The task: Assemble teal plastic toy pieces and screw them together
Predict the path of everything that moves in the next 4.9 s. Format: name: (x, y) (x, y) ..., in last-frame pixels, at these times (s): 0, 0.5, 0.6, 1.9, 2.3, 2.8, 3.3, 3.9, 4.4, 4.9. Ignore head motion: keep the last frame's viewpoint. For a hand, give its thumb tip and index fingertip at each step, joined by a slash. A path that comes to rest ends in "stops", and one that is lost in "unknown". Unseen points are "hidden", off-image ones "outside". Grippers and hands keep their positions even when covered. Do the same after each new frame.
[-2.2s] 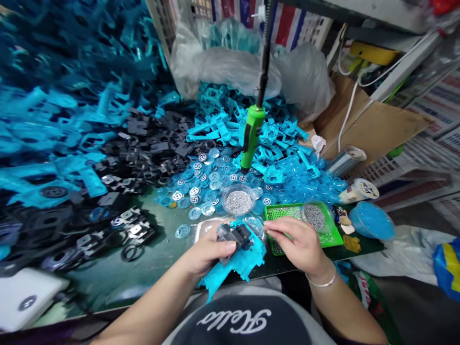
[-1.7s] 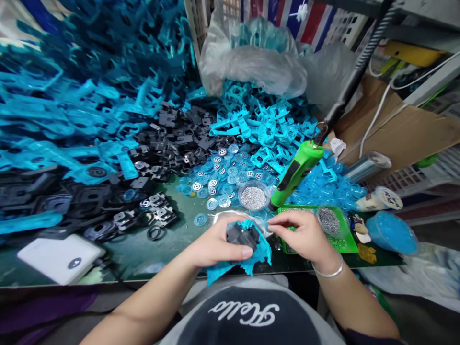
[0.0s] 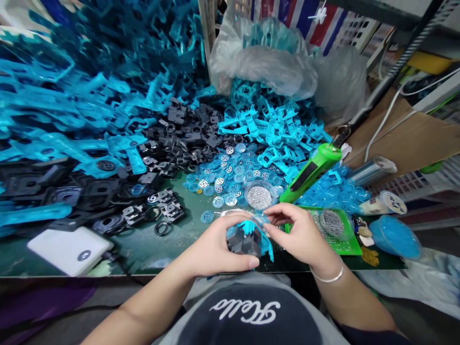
teal toy shell with black mechanism: (249, 241) (242, 249) (241, 249) (235, 235) (235, 237) (236, 210) (236, 229) (234, 234) stops
translucent blue disc: (262, 219) (269, 231) (270, 234) (275, 221) hidden hidden hidden hidden hidden (279, 220)
right hand: (263, 227)/(262, 219) (274, 235)/(261, 224) (272, 235)/(262, 231) (268, 237)/(270, 202) (246, 262)/(243, 217) (257, 224)/(247, 209) (259, 242)/(253, 227) (310, 188)/(309, 194) unknown

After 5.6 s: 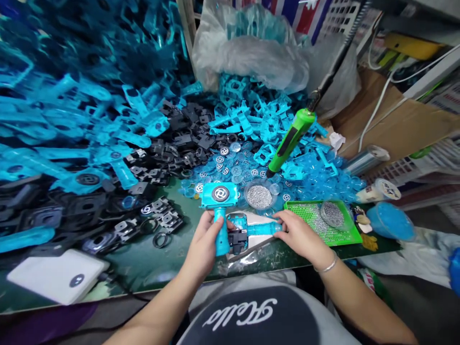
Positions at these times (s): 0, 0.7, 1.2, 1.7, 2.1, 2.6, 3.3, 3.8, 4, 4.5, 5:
teal toy cover with round emblem: (220, 203) (235, 207) (240, 230) (250, 226) (242, 230) stops
left hand: (226, 215)/(223, 215) (237, 222)/(234, 214) (230, 229)/(225, 217) (247, 214)/(251, 203) (261, 192)/(257, 190) (248, 192)/(255, 192) (257, 229)/(256, 234) (255, 195)/(255, 194) (258, 192)/(253, 191) (246, 188)/(248, 190) (229, 214)/(230, 217)
right hand: (276, 233)/(270, 223) (253, 223)/(248, 210) (262, 235)/(253, 226) (258, 210)/(257, 211) (264, 193)/(263, 195) (268, 198)/(267, 201) (273, 211)/(268, 209) (265, 193)/(263, 198) (266, 204)/(261, 205) (253, 248)/(242, 247) (274, 198)/(282, 182)

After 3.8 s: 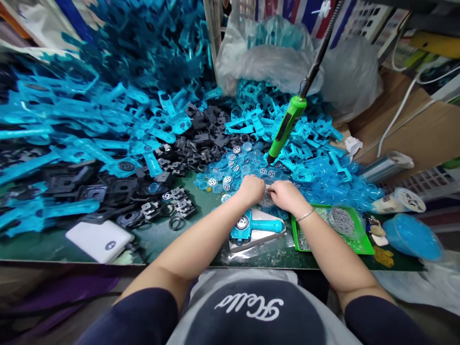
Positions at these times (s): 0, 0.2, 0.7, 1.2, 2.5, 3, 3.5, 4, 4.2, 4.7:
green electric screwdriver: (286, 127) (286, 127) (286, 127) (286, 127) (306, 189) (288, 196) (259, 224) (239, 169) (234, 176) (258, 153)
left hand: (262, 193)/(261, 192) (265, 190)/(260, 189) (253, 185)/(254, 187) (235, 208)/(236, 211) (246, 234)/(242, 208) (246, 239)/(242, 208) (246, 239)/(242, 207) (246, 239)/(244, 213) (246, 240)/(243, 213) (245, 244)/(244, 213)
right hand: (271, 192)/(269, 197) (271, 201)/(266, 202) (254, 241)/(244, 239) (277, 194)/(285, 180) (303, 212)/(273, 206) (292, 221)/(259, 214) (266, 242)/(242, 235) (244, 183)/(226, 188) (237, 192)/(225, 195) (252, 228)/(257, 206)

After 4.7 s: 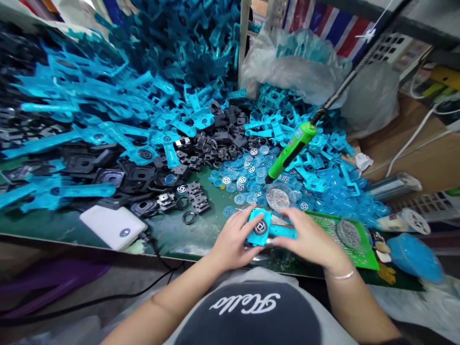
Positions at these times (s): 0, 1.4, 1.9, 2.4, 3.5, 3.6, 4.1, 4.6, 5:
teal toy shell with handle: hidden (357, 163) (377, 171) (240, 208) (253, 207) (255, 208) (259, 212) (263, 214) (270, 214)
black plastic mechanism block: hidden hidden hidden (263, 198) (272, 205) (275, 207) (274, 210) (276, 210) (276, 215)
right hand: (272, 231)/(275, 210) (350, 167)/(350, 169) (380, 168)/(389, 166) (255, 202)/(254, 193) (280, 215)/(274, 210) (285, 218)/(274, 219) (284, 222)/(275, 219) (276, 223)/(279, 202) (276, 224)/(276, 202)

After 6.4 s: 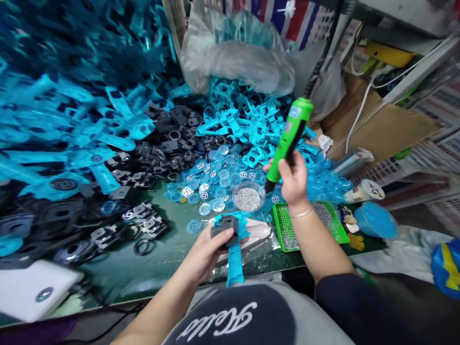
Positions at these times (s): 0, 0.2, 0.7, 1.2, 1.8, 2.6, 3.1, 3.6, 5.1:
green electric screwdriver: (289, 140) (314, 181) (335, 198) (327, 196) (341, 193) (319, 170) (254, 137) stops
teal toy shell with handle: (234, 238) (238, 235) (250, 234) (250, 235) (249, 239) (246, 237) (225, 239) (245, 220) (187, 251)
black plastic mechanism block: (224, 228) (229, 228) (247, 227) (247, 227) (247, 225) (246, 227) (219, 231) (249, 225) (189, 254)
left hand: (234, 228)/(235, 222) (237, 223)/(237, 220) (257, 223)/(252, 222) (258, 223)/(253, 221) (261, 222)/(257, 216) (258, 226)/(252, 219) (231, 229)/(225, 222) (261, 230)/(254, 211) (195, 257)/(198, 236)
right hand: (278, 162)/(276, 157) (320, 198)/(295, 191) (334, 214)/(311, 205) (326, 213)/(307, 205) (343, 221)/(286, 206) (315, 196)/(277, 189) (372, 200)/(372, 204) unknown

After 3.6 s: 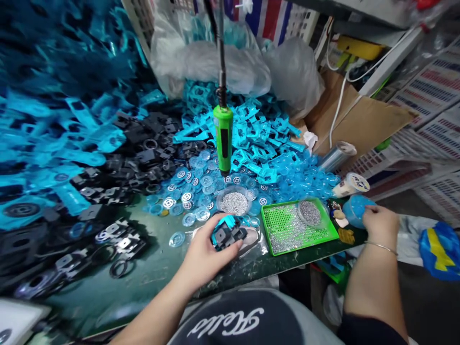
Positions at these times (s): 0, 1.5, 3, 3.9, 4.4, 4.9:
teal toy shell with handle: (226, 230) (161, 271) (177, 243) (188, 233) (192, 257) (202, 229)
black plastic mechanism block: (229, 235) (164, 274) hidden hidden hidden (207, 210)
round emblem disc: hidden hidden (181, 240) (192, 255) (197, 262) (207, 233)
black plastic ring: hidden hidden hidden (198, 261) (199, 288) (223, 248)
left hand: (242, 240)/(235, 219) (171, 277)/(174, 253) (153, 224)/(184, 219) (190, 239)/(188, 246) (198, 260)/(196, 257) (199, 234)/(203, 227)

